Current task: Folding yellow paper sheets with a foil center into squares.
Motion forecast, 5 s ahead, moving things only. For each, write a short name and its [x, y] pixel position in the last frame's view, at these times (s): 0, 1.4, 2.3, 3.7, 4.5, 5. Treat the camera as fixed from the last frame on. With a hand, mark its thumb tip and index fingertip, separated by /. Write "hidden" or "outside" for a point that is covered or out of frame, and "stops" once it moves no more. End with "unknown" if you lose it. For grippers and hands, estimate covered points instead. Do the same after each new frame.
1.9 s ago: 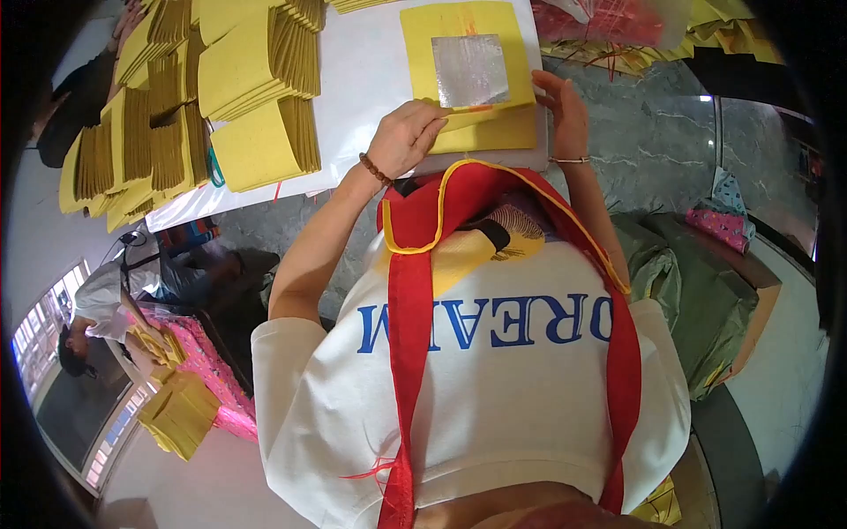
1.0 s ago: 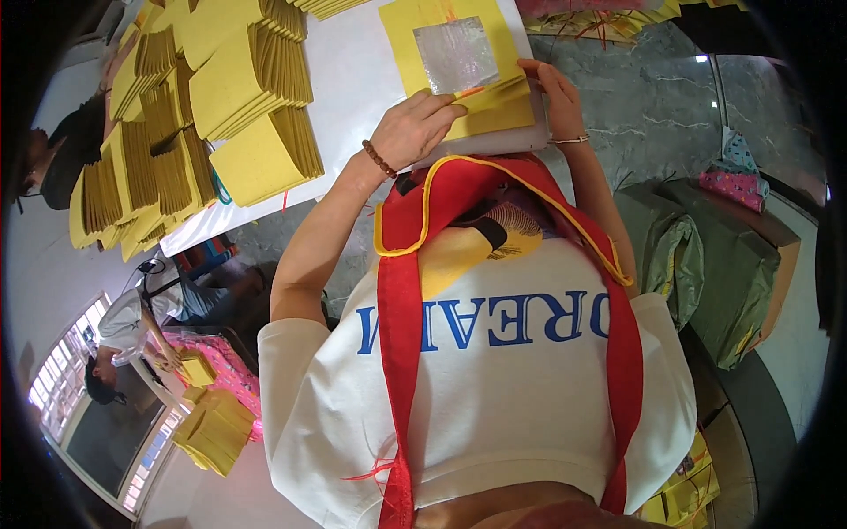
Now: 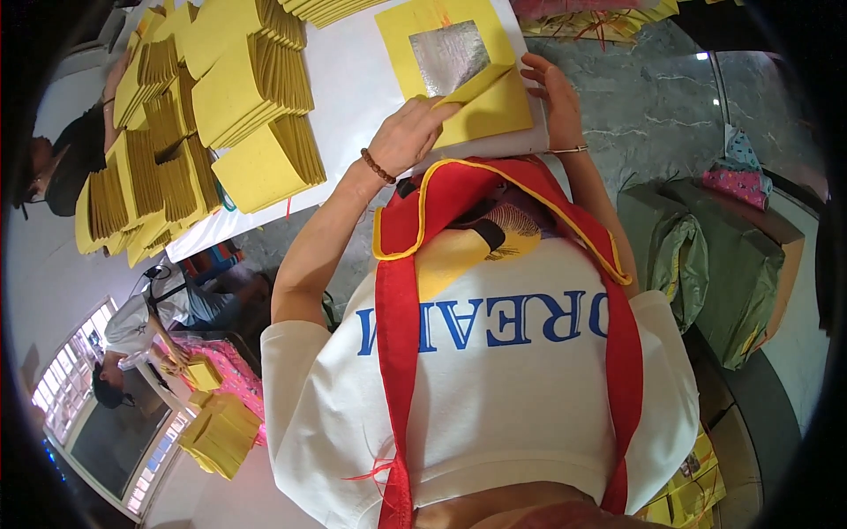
left hand: [436, 128]/[455, 112] [442, 126]/[452, 101] [441, 123]/[440, 116] [440, 123]/[442, 116] [437, 126]/[435, 119] [439, 139]/[468, 112]
right hand: [549, 69]/[523, 57] [506, 97]/[508, 67] [520, 81]/[521, 65] [529, 71]/[518, 63] [520, 80]/[528, 55] [523, 62]/[522, 50]

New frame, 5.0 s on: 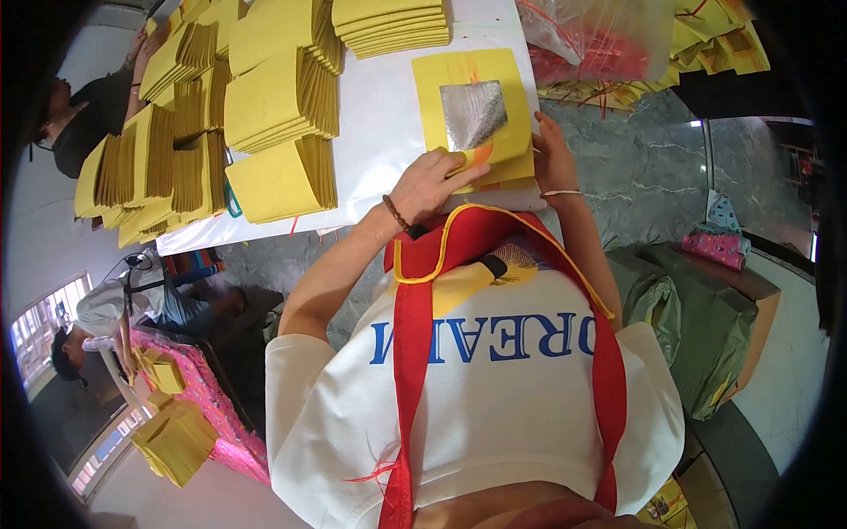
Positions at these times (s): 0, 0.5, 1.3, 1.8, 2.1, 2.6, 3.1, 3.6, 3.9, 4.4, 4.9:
yellow paper sheets with foil center: [474, 114] [483, 101] [479, 142] [476, 118] [472, 116] [469, 119] [470, 115] [470, 116] [467, 100] [468, 101] [444, 126]
left hand: [449, 186]/[481, 165] [412, 126]/[389, 97] [447, 173]/[458, 155] [452, 147]/[453, 135] [442, 127]/[436, 122] [435, 121]/[419, 112] [432, 116]/[403, 97] [494, 151]/[492, 110] [478, 143]/[469, 91] [481, 147]/[487, 105] [416, 159]/[425, 124]
right hand: [535, 126]/[534, 114] [520, 124]/[515, 105] [520, 172]/[514, 151] [509, 160]/[504, 141] [512, 131]/[515, 109] [507, 137]/[507, 116] [507, 135]/[505, 114] [502, 132]/[513, 95] [472, 128]/[480, 91] [500, 120]/[492, 99] [540, 95]/[534, 85]

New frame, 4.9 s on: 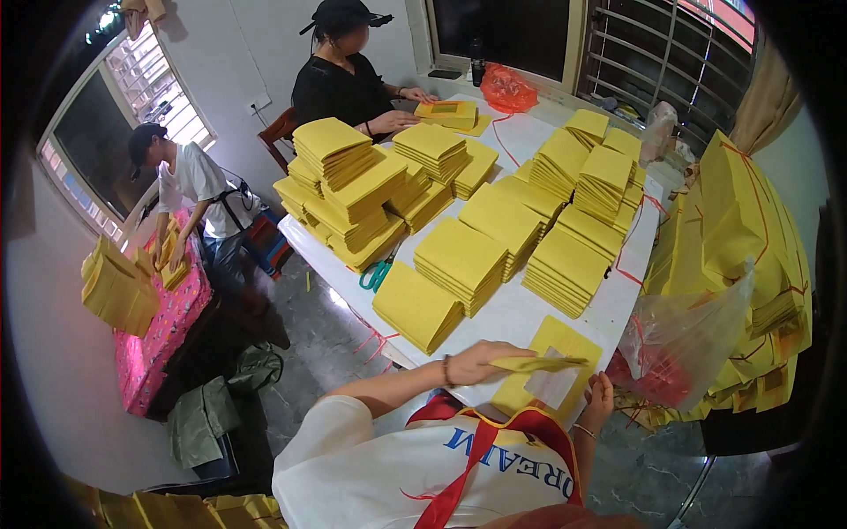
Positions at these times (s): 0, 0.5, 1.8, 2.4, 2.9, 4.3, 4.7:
yellow paper sheets with foil center: [540, 364] [408, 299] [426, 306] [421, 296] stops
left hand: [511, 369]/[531, 355] [384, 306]/[403, 294] [399, 323]/[428, 297] [431, 333]/[456, 305] [524, 360]/[535, 340] [526, 387]/[524, 384] [525, 387]/[522, 385]
right hand: [598, 382]/[599, 373] [595, 381]/[598, 372] [591, 388]/[593, 378] [581, 399]/[586, 388] [574, 392]/[579, 382] [578, 394]/[563, 388] [577, 394]/[562, 389]

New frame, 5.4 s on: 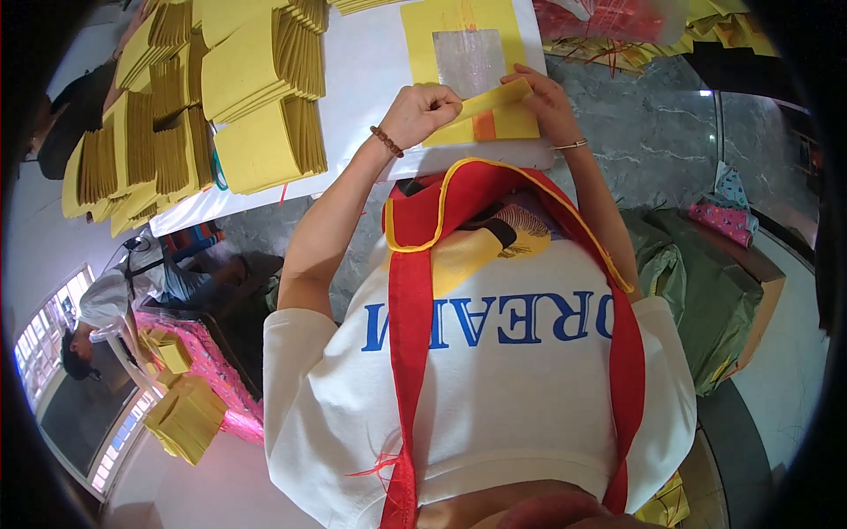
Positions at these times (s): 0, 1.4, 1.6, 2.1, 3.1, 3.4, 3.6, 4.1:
yellow paper sheets with foil center: [470, 63] [466, 80] [467, 78] [465, 78] [464, 71] [464, 73] [461, 73] [208, 167]
left hand: [456, 107]/[456, 109] [433, 92]/[429, 86] [433, 90]/[428, 87] [420, 81]/[409, 74] [481, 106]/[476, 67] [478, 117]/[486, 75] [482, 97]/[491, 63] [222, 188]/[203, 164]
right hand: [527, 88]/[510, 81] [510, 93]/[518, 68] [506, 88]/[517, 60] [505, 82]/[513, 59] [479, 135]/[490, 91] [500, 115]/[504, 76] [548, 73]/[545, 52] [542, 77]/[536, 65]

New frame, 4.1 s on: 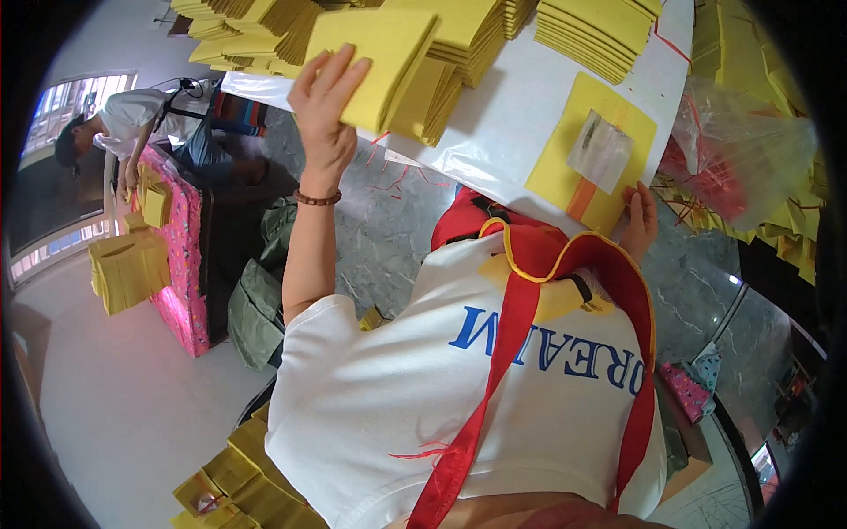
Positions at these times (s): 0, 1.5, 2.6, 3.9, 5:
yellow paper sheets with foil center: [372, 66] [389, 82] stops
yellow paper sheets with foil center: [597, 153] [597, 153] [595, 148] [593, 174] [590, 158]
left hand: [356, 93]/[365, 59] [520, 168]/[548, 152] [564, 171]/[559, 169] [536, 169]/[566, 169] [556, 142]/[549, 108]
right hand: [637, 196]/[638, 183] [620, 192]/[624, 178] [631, 188]/[623, 179] [610, 212]/[616, 196] [606, 190]/[622, 171]

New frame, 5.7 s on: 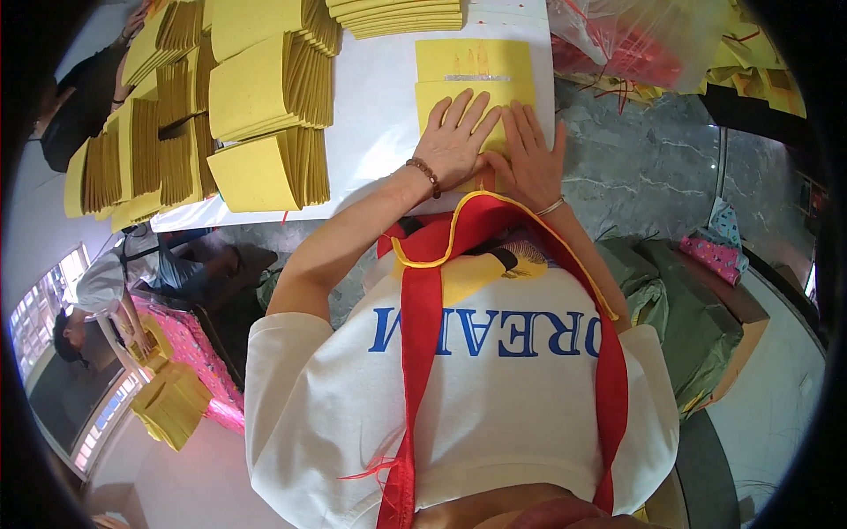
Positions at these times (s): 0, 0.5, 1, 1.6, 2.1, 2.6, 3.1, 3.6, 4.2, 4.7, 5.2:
yellow paper sheets with foil center: [475, 116] [471, 113] [226, 198] [275, 166] [281, 166] [256, 172] stops
left hand: [486, 156]/[496, 112] [481, 150]/[502, 118] [238, 213]/[221, 200] [271, 192]/[279, 165] [288, 201]/[286, 164] [378, 209]/[369, 162] [445, 170]/[431, 134] [457, 189]/[444, 141] [453, 189]/[446, 143] [458, 190]/[454, 147] [456, 189]/[455, 148]
right hand: [493, 151]/[505, 112] [533, 115]/[528, 98] [543, 98]/[532, 86] [537, 113]/[529, 99] [558, 136]/[557, 121] [535, 148]/[539, 127] [513, 151]/[526, 119] [504, 151]/[522, 119] [506, 156]/[528, 121] [514, 147]/[545, 119] [507, 147]/[544, 117]

